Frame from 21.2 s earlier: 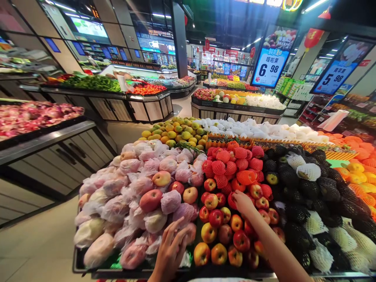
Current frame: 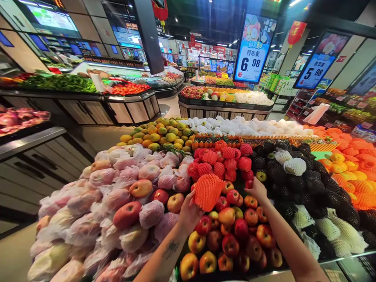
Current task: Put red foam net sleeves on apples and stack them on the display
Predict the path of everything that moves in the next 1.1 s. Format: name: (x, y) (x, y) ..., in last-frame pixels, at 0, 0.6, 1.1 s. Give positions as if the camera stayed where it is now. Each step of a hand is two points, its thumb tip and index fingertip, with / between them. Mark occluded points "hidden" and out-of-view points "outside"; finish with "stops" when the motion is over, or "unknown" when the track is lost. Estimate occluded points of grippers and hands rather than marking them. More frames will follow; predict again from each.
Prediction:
orange-red foam net sleeve: hidden (202, 212) (209, 221)
small red apple: (249, 185) (251, 188) (257, 191)
right hand: (246, 190)/(250, 182) (251, 192)/(252, 188) (237, 196)/(235, 193)

